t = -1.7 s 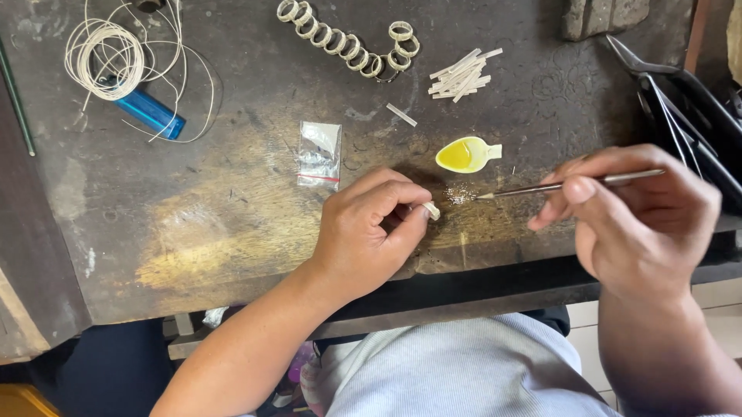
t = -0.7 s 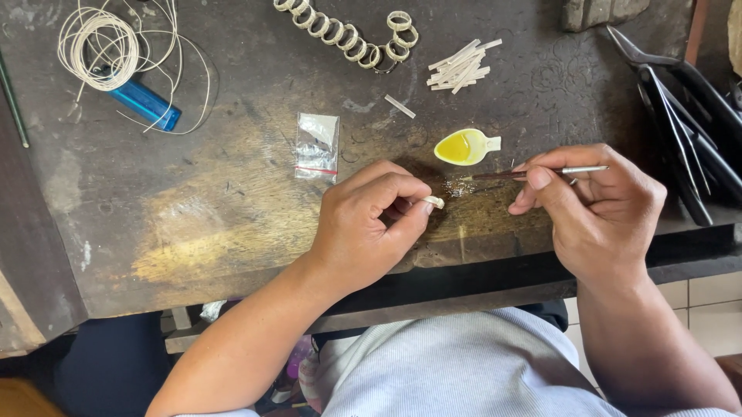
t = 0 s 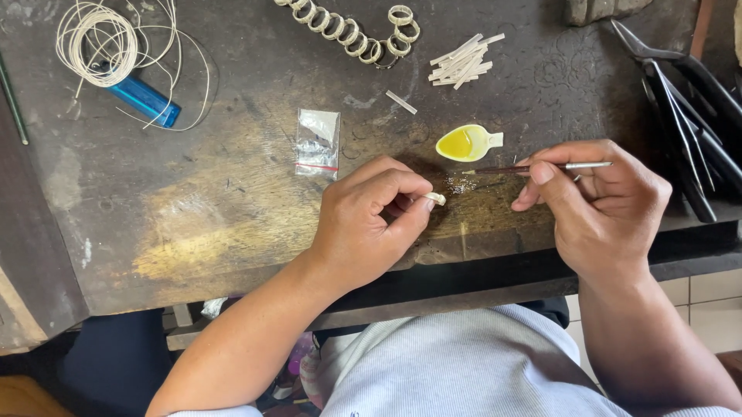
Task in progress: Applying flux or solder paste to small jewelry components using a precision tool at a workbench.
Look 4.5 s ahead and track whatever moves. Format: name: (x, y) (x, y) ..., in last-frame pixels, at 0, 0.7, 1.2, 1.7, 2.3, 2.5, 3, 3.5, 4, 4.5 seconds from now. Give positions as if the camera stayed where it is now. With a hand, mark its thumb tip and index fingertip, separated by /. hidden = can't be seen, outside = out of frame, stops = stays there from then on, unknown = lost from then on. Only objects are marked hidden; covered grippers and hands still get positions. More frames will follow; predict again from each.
small silver ring: (435, 198) (435, 198) (435, 199) (435, 197) (439, 198) (442, 207) (442, 214) (442, 214) (442, 214) (440, 206)
thin red-handled brush: (537, 169) (540, 171) (543, 170) (544, 169) (553, 167) (554, 179) (522, 185) (522, 188) (523, 189) (532, 180)
left hand: (425, 196)/(428, 197) (425, 195)/(428, 198) (425, 194)/(428, 199) (426, 194)/(429, 199) (429, 197)/(433, 197) (435, 202)/(441, 196) (436, 204)/(443, 200) (437, 205)/(445, 200) (438, 205)/(447, 199) (435, 199)/(448, 190)
right hand: (534, 160)/(537, 165) (540, 162)/(544, 169) (542, 160)/(547, 165) (544, 159)/(548, 165) (556, 159)/(555, 162) (561, 173)/(554, 176) (532, 178)/(523, 184) (528, 183)/(520, 183) (530, 189)/(520, 176) (547, 179)/(538, 170)

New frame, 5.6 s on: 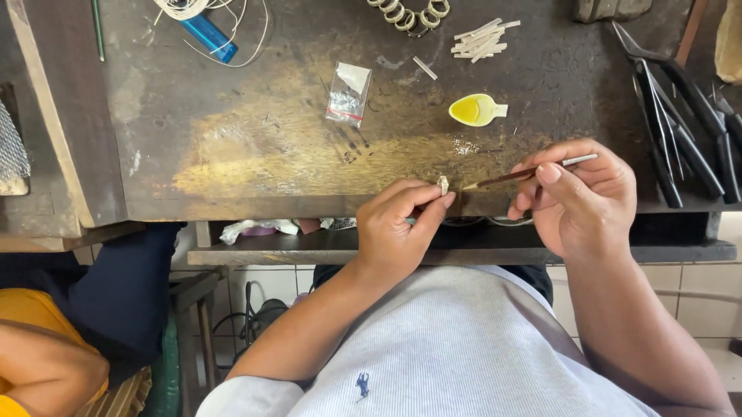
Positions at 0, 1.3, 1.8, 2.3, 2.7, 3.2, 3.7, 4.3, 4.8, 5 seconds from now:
thin red-handled brush: (530, 173) (511, 172) (511, 175) (512, 175) (513, 176) (512, 177) (513, 174) (514, 175) (521, 172) (551, 153)
right hand: (540, 170)/(537, 169) (516, 170)/(515, 170) (515, 171)/(515, 171) (516, 176)/(514, 170) (517, 175)/(516, 170) (517, 174)/(517, 169) (517, 173)/(517, 170) (518, 173)/(517, 170) (530, 168)/(526, 168) (557, 147)/(552, 151)

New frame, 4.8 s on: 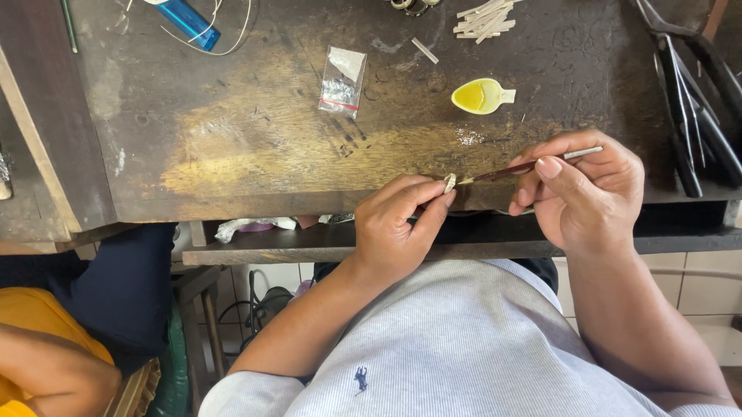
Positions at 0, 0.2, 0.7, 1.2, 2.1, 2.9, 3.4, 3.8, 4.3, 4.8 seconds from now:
small silver ring: (450, 182) (453, 186) (457, 160) (449, 158) stops
thin red-handled brush: (530, 166) (563, 144) (553, 121) (558, 127) (529, 158) stops
left hand: (450, 190)/(448, 187) (450, 190)/(450, 183) (453, 166)/(451, 161) (452, 165)/(447, 164) stops
right hand: (540, 161)/(535, 160) (570, 138)/(564, 141) (559, 113)/(558, 114) (567, 118)/(569, 123) (534, 163)/(534, 149) stops

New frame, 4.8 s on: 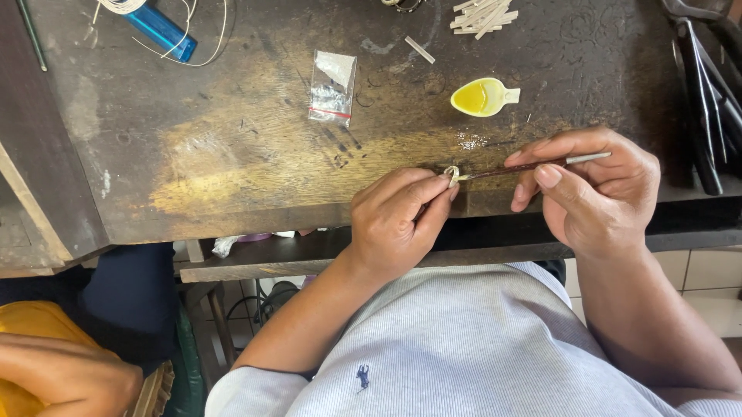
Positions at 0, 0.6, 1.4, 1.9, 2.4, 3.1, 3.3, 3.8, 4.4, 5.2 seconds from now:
small silver ring: (451, 176) (455, 181) (455, 181) (455, 181) (456, 181) (457, 200) (457, 207) (453, 217) (446, 220) (435, 214)
thin red-handled brush: (534, 166) (538, 168) (538, 168) (537, 166) (537, 165) (549, 168) (550, 169) (545, 171) (563, 169) (554, 177)
left hand: (452, 181)/(448, 183) (450, 185)/(448, 179) (449, 185)/(448, 177) (450, 183)/(449, 178) (451, 183)/(449, 178) (452, 202)/(452, 200) (452, 211)/(453, 206) (452, 222)/(450, 217) (454, 230)/(449, 226) (436, 224)/(433, 228)
right hand: (537, 171)/(536, 155) (547, 168)/(543, 157) (543, 169)/(540, 157) (542, 166)/(539, 155) (541, 166)/(538, 155) (566, 163)/(562, 155) (567, 167)/(563, 157) (566, 167)/(563, 159) (581, 166)/(577, 157) (569, 171)/(563, 172)

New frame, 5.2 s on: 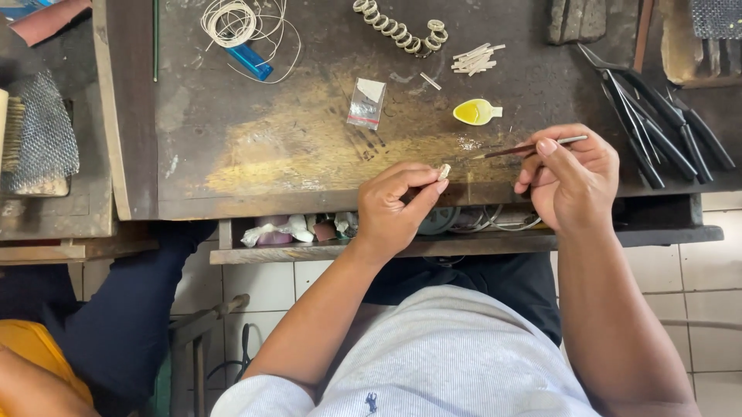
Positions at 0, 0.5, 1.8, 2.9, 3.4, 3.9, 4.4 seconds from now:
small silver ring: (444, 171) (439, 170) (422, 140) (441, 173) (438, 172) (436, 171) (456, 138)
thin red-handled brush: (530, 147) (530, 146) (531, 145) (530, 147) (531, 148) (532, 145) (574, 85)
left hand: (444, 181)/(443, 181) (440, 179)/(437, 173) (417, 145)/(421, 151) (438, 170)/(444, 161) (436, 170)/(443, 162) (433, 170)/(441, 162) (452, 146)/(454, 142)
right hand: (539, 139)/(535, 144) (541, 139)/(535, 143) (540, 138)/(534, 142) (538, 142)/(533, 145) (538, 142)/(533, 145) (539, 143)/(533, 145) (577, 76)/(570, 81)

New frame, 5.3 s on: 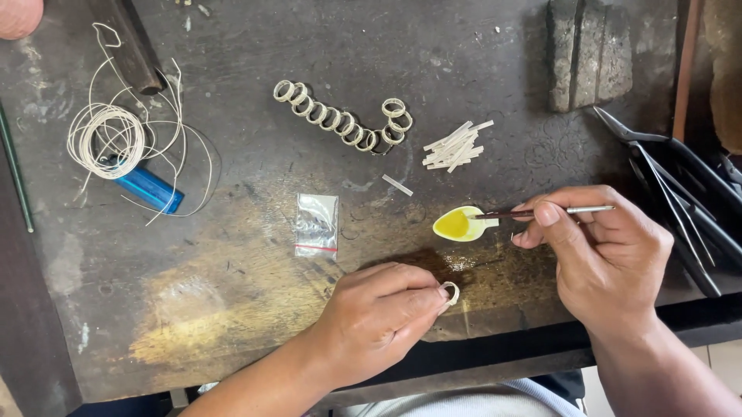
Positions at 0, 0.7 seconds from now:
thin red-handled brush: (540, 213) (572, 226)
right hand: (542, 203)/(540, 206) (582, 216)/(573, 226)

